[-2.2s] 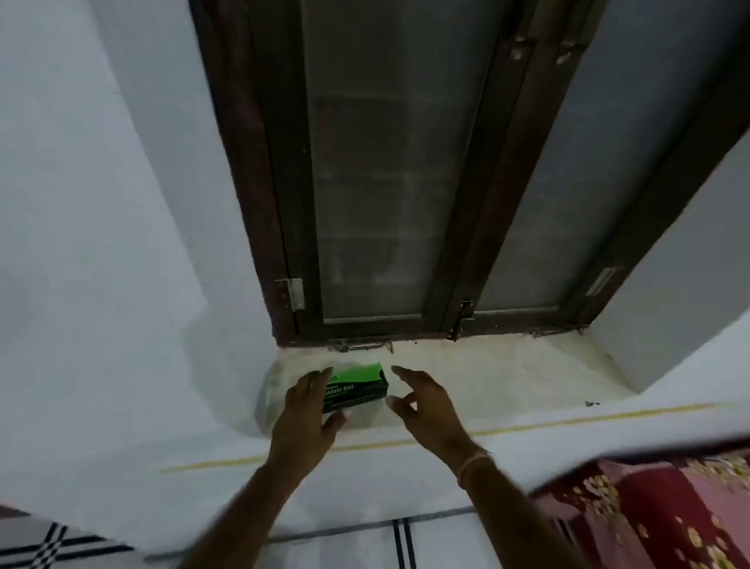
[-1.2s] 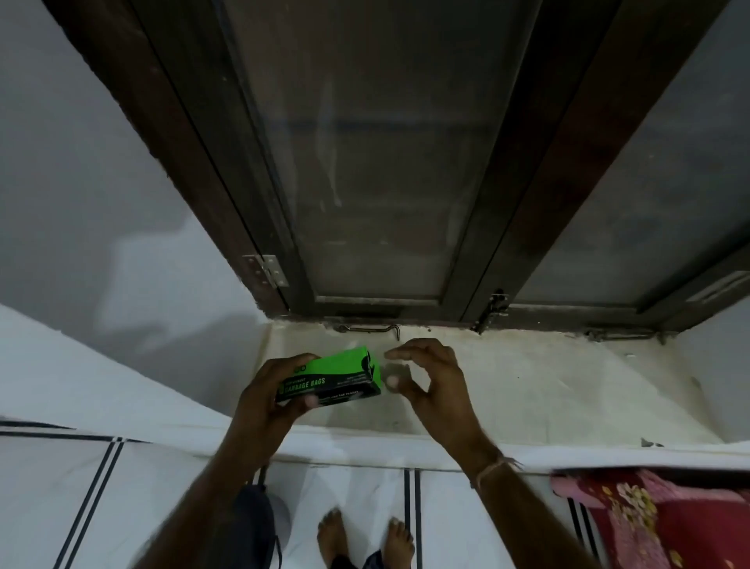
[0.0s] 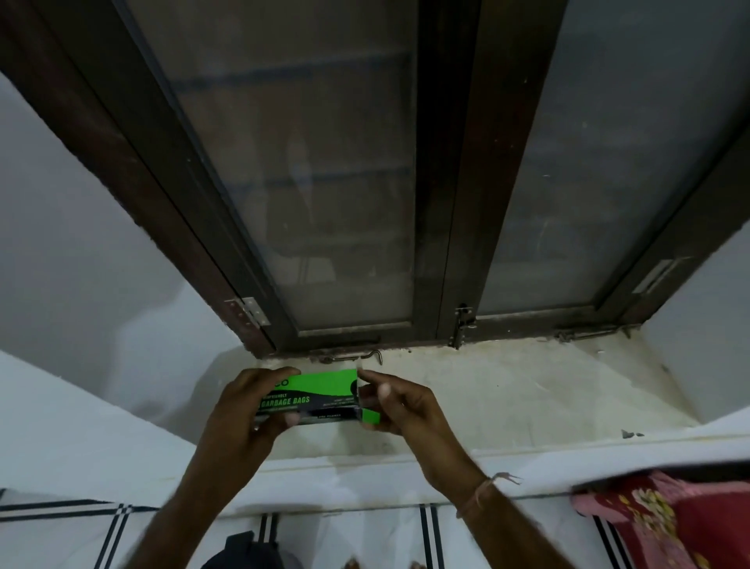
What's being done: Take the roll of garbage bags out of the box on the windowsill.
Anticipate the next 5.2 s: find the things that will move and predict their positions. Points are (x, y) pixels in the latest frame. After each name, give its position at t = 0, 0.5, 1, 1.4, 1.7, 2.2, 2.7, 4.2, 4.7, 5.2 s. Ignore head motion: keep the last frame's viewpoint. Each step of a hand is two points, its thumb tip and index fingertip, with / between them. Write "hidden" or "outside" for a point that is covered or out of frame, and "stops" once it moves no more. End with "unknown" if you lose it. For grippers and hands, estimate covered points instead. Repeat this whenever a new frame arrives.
green and black garbage bag box: (308, 395) (311, 405) (308, 373) (304, 379) (297, 392) (287, 394) (298, 382) (302, 386) (312, 402) (312, 402)
roll of black garbage bags: hidden hidden hidden hidden hidden hidden hidden (371, 389) (370, 398) (338, 468)
left hand: (295, 416)/(296, 374) (297, 428)/(298, 386) (291, 389)/(304, 347) (294, 395)/(306, 349) (294, 398)/(295, 365) (237, 385)/(267, 367) (252, 368)/(276, 350) (268, 397)/(275, 373) (337, 406)/(327, 394) (307, 448)/(337, 431)
right hand: (378, 390)/(365, 369) (364, 407)/(361, 381) (356, 402)/(354, 376) (356, 405)/(353, 375) (349, 409)/(341, 382) (343, 406)/(344, 377) (355, 376)/(361, 372) (395, 386)/(397, 374) (391, 419)/(396, 407) (353, 428)/(359, 458)

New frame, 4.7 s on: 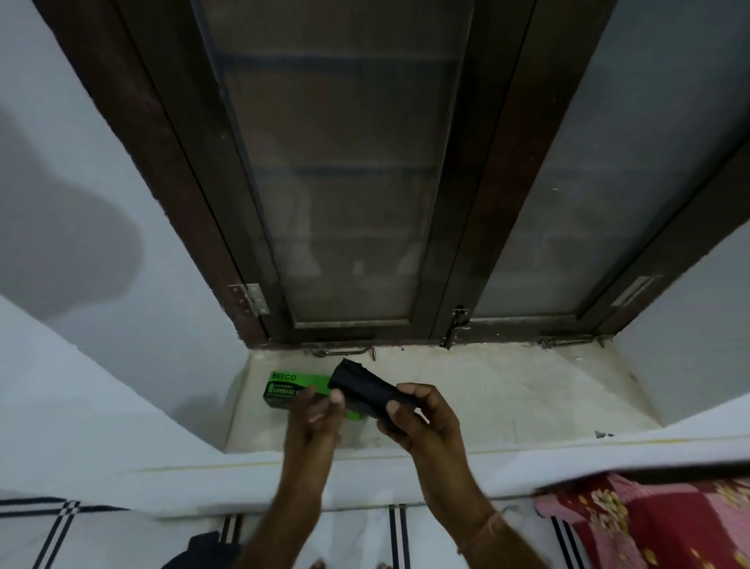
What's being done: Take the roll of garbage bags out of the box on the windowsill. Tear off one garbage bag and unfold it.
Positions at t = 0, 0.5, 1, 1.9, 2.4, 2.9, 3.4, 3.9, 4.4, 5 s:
roll of black garbage bags: (373, 391) (340, 458) (266, 561) outside outside outside outside outside outside outside
left hand: (340, 396)/(328, 385) (311, 436)/(338, 421) (260, 492)/(300, 480) outside outside outside outside outside outside outside/(209, 568)
right hand: (393, 411)/(397, 400) (358, 418)/(360, 448) (277, 485)/(284, 494) (262, 545)/outside (254, 554)/outside (232, 562)/outside outside (227, 552)/outside (258, 545)/(228, 554) outside

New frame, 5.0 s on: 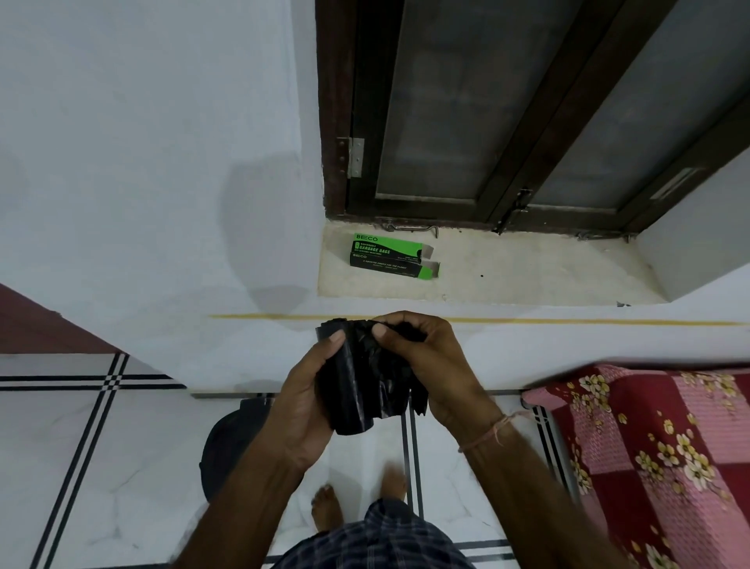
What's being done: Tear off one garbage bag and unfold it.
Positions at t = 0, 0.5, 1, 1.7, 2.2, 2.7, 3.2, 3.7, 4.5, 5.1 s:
green and black garbage bag box: (388, 255) (388, 255) (388, 255) (388, 255) (388, 255) (390, 252) (401, 255) (406, 272) (431, 264) (436, 278)
roll of black garbage bags: (345, 378) (369, 376) (412, 343) (382, 318) (447, 294) (465, 263) (470, 260) (472, 276) hidden hidden
single black garbage bag: (396, 372) (415, 367) (444, 334) (509, 320) (495, 356) (493, 310) (509, 299) (511, 314) (500, 284) (500, 287)
left hand: (341, 336)/(365, 331) (363, 334)/(389, 333) (409, 301)/(419, 303) (362, 285)/(388, 285) (428, 257)/(424, 270) (382, 270)/(378, 238) (390, 272)/(397, 241) (397, 288)/(400, 255) (434, 284)/(415, 256) (436, 296)/(424, 267)
right hand: (377, 332)/(372, 331) (389, 329)/(386, 320) (417, 297)/(422, 298) (477, 283)/(486, 286) (467, 287)/(444, 292) (478, 261)/(471, 258) (480, 257)/(472, 248) (486, 268)/(475, 264) (474, 271)/(480, 245) (474, 280)/(480, 257)

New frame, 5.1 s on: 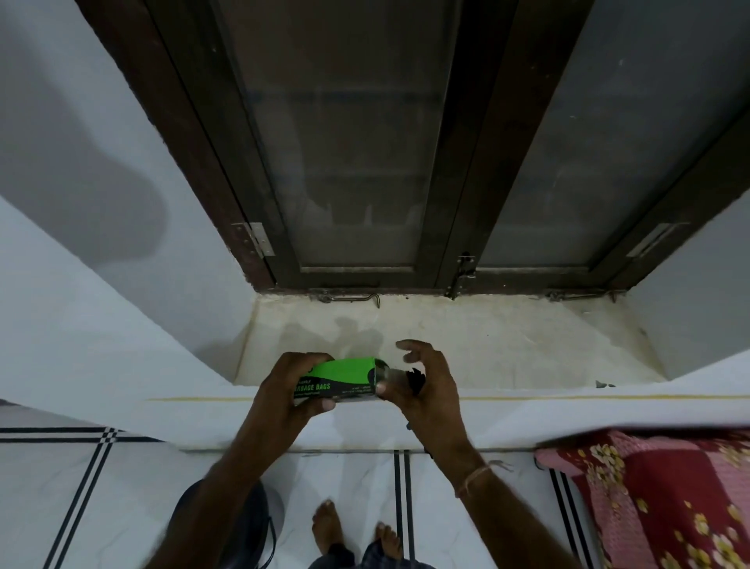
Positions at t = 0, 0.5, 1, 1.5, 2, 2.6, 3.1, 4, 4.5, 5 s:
green and black garbage bag box: (337, 379) (334, 376) (331, 374) (332, 350) (324, 348) stops
single black garbage bag: (415, 387) (415, 398) (404, 390) (383, 371) (358, 417) (158, 553) outside outside outside outside
left hand: (334, 402)/(328, 362) (330, 403)/(324, 360) (327, 402)/(318, 362) (328, 374)/(316, 337) (345, 386)/(333, 376) (128, 533)/(153, 512) outside outside outside outside
right hand: (378, 382)/(397, 347) (384, 377)/(390, 349) (378, 375)/(377, 356) (361, 355)/(371, 329) (363, 354)/(346, 355) (158, 524)/(168, 515) outside outside outside outside

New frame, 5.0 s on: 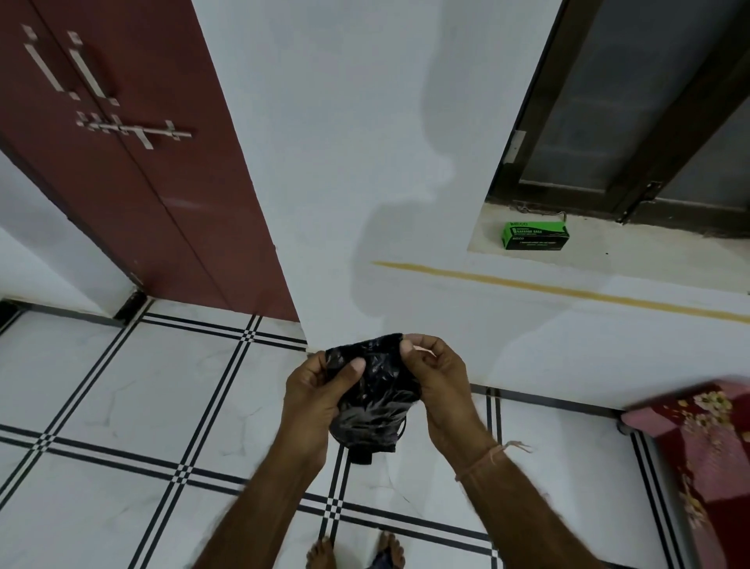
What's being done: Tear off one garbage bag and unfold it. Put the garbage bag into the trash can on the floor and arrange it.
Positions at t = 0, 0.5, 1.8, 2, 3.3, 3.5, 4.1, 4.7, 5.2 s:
single black garbage bag: (371, 392) (371, 377) (384, 372) (392, 377) (334, 414) (314, 427) (329, 387) (376, 406) (364, 400)
left hand: (360, 364)/(360, 355) (343, 347)/(366, 345) (375, 347)/(392, 353) (362, 352)/(384, 357) (286, 373)/(294, 398) (252, 371)/(276, 384) (264, 370)/(287, 374) (363, 398)/(371, 410) (321, 395)/(335, 396)
right hand: (404, 343)/(404, 348) (395, 351)/(388, 361) (384, 367)/(385, 374) (408, 356)/(405, 370) (378, 408)/(379, 408) (388, 390)/(381, 391) (400, 361)/(392, 358) (400, 400)/(401, 397) (408, 391)/(400, 391)

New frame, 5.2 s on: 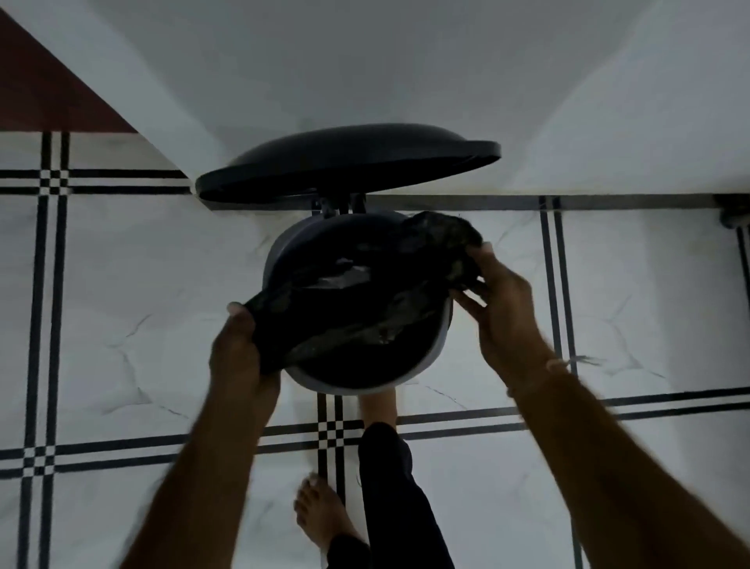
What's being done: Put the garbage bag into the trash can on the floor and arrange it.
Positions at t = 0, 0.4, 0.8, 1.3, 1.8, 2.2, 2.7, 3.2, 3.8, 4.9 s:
single black garbage bag: (361, 293) (347, 314) (347, 317) (347, 314) (357, 281) (352, 265) (356, 269) (350, 280) (348, 297) (348, 305)
left hand: (242, 304)/(280, 294) (214, 320)/(202, 320) (186, 298)/(217, 289) (203, 294)/(225, 267) (238, 266)/(252, 246) (249, 251)/(257, 229) (267, 270)/(276, 247) (255, 288)/(260, 279) (266, 358)/(272, 354) (288, 383)/(292, 384)
right hand: (479, 248)/(452, 252) (479, 271)/(476, 273) (486, 266)/(466, 269) (480, 303)/(452, 298) (457, 251)/(448, 228) (439, 223)/(435, 204) (434, 237)/(422, 241) (454, 291)/(438, 291) (446, 318)/(446, 326) (431, 372)/(413, 369)

